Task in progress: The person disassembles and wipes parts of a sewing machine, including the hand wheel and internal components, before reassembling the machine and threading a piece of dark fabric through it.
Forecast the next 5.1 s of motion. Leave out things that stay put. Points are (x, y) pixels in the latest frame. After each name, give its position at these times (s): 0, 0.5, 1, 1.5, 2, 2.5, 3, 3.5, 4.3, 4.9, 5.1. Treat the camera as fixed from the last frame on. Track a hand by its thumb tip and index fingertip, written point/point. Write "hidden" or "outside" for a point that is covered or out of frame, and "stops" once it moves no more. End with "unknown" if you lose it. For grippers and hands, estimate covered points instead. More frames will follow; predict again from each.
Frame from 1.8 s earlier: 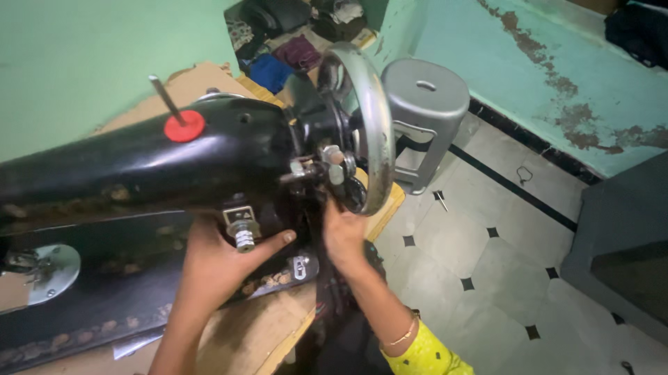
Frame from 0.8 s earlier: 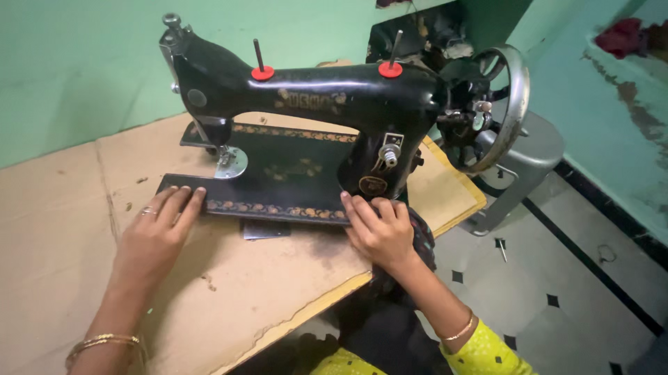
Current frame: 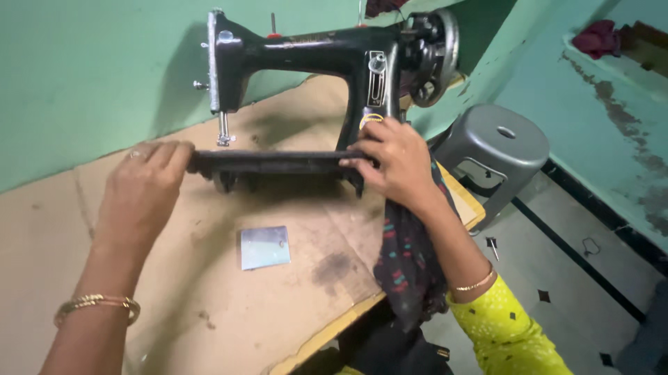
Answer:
black sewing machine: (318, 109) (313, 103) (305, 100) (300, 112) (299, 120) (293, 118) (299, 117) (292, 110) stops
dark patterned cloth: (412, 255) (405, 240) (400, 239) (395, 242) (398, 251) (395, 234) (399, 214) (378, 215) (375, 220) (336, 243) (382, 217)
left hand: (172, 167)/(182, 153) (174, 166)/(185, 149) (187, 155)/(152, 121) (185, 167)/(185, 149) (201, 179)/(189, 153) (197, 173)/(199, 147) (196, 171)/(184, 139) (298, 205)/(280, 148) (247, 177)/(263, 184) (238, 199)/(227, 166) (368, 252)/(362, 201)
right hand: (353, 167)/(354, 154) (355, 155)/(360, 142) (358, 154)/(367, 142) (356, 153)/(363, 142) (359, 141)/(374, 132) (354, 101)/(372, 95) (418, 95)/(418, 62) (392, 136)/(402, 125) (516, 207)/(508, 200) (459, 191)/(442, 179) (532, 109)/(498, 98)

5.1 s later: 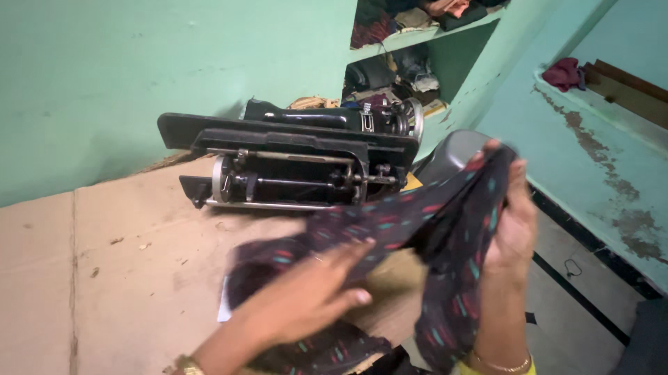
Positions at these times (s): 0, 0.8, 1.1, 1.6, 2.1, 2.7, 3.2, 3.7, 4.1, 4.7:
dark patterned cloth: (381, 255) (346, 258) (342, 253) (352, 252) (365, 240) (361, 242) (356, 245) (358, 246) (337, 255) (342, 255)
left hand: (367, 292)/(362, 239) (280, 183)/(262, 143) (275, 180)/(261, 141) (272, 183)/(260, 143) (266, 180)/(261, 143) (260, 180)/(259, 144) (254, 179)/(258, 143) (249, 186)/(259, 143) (252, 188)/(260, 144) (245, 190)/(221, 139)
right hand: (523, 160)/(491, 147) (346, 178)/(338, 141) (345, 182)/(344, 151) (398, 177)/(388, 150) (408, 176)/(373, 149) (406, 177)/(369, 150) (399, 182)/(367, 151) (393, 178)/(367, 149) (388, 208)/(363, 161) (308, 167)/(301, 129)

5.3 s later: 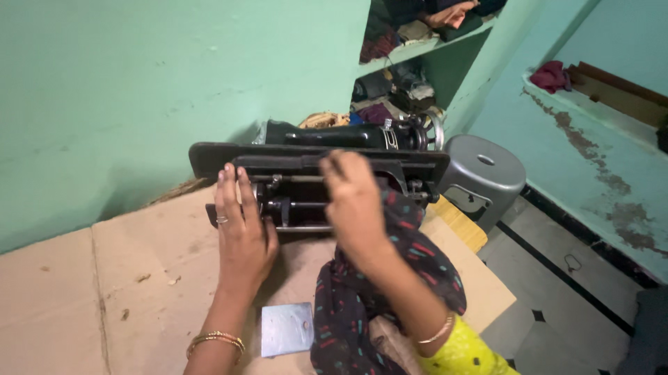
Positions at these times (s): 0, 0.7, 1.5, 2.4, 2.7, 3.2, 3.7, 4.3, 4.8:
dark patterned cloth: (376, 281) (357, 257) (345, 251) (353, 278) (343, 271) (346, 275) (345, 277) stops
left hand: (264, 219)/(239, 171) (268, 219)/(229, 178) (268, 221)/(224, 183) (269, 222)/(232, 183) (269, 220)/(227, 186) (281, 222)/(229, 185) (280, 223)/(237, 185) (272, 218)/(250, 184) (270, 226)/(264, 182)
right hand: (341, 192)/(327, 158) (271, 197)/(252, 164) (242, 197)/(221, 172) (319, 199)/(293, 167) (259, 196)/(232, 169) (303, 191)/(276, 157) (289, 188)/(266, 161) (312, 204)/(271, 181) (315, 211)/(295, 172)

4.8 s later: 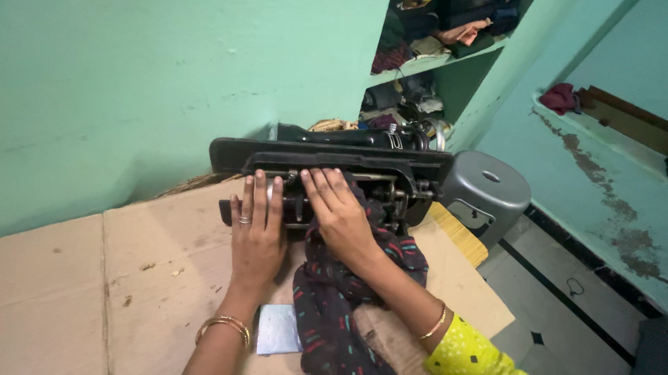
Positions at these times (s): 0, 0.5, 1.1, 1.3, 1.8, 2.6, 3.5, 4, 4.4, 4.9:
right hand: (323, 210)/(306, 170) (365, 217)/(352, 179) (356, 217)/(343, 178) (332, 219)/(312, 185) (330, 218)/(308, 175) (332, 205)/(303, 177) (363, 212)/(353, 176) (371, 222)/(369, 178) (386, 231)/(379, 179) (381, 226)/(381, 178)

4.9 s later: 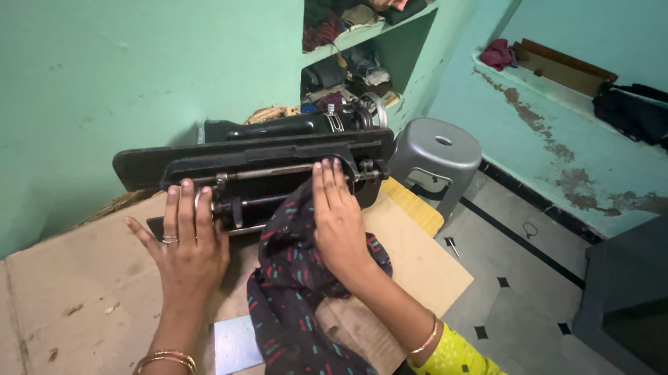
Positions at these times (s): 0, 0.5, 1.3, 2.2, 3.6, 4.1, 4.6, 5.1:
dark patterned cloth: (297, 276) (294, 280) (307, 287) (321, 285) (315, 285) (322, 297) (313, 302) (305, 292)
left hand: (217, 223)/(204, 190) (216, 223)/(195, 187) (215, 227)/(158, 193) (167, 224)/(135, 194) (199, 227)/(187, 211) (202, 226)/(176, 213) (226, 229)/(211, 219) (239, 232)/(235, 209)
right hand: (330, 212)/(321, 163) (313, 214)/(303, 160) (230, 232)/(192, 199) (235, 276)/(212, 252) (239, 266)/(224, 246) (250, 243)/(222, 208) (279, 271)/(254, 258) (276, 218)/(262, 197)

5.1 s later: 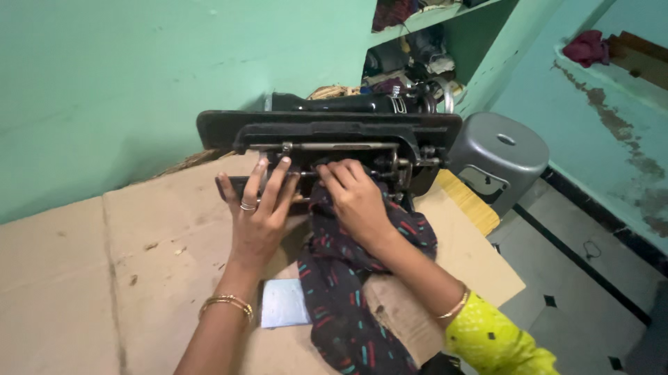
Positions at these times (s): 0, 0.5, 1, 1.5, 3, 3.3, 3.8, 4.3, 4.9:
dark patterned cloth: (350, 262) (346, 267) (352, 263) (353, 259) (351, 253) (350, 256) (356, 253) (390, 234) (396, 230)
left hand: (294, 197)/(293, 174) (294, 195)/(290, 171) (297, 188)/(291, 173) (315, 203)/(325, 174) (305, 215)/(323, 175) (305, 211)/(323, 173) (306, 211)/(324, 172) (300, 220)/(321, 180) (295, 226)/(314, 183)
right hand: (330, 188)/(321, 165) (331, 185)/(318, 164) (335, 193)/(324, 162) (365, 199)/(354, 170) (382, 222)/(373, 176) (387, 219)/(378, 174) (395, 225)/(382, 186) (450, 177)/(438, 141) (483, 186)/(465, 152)

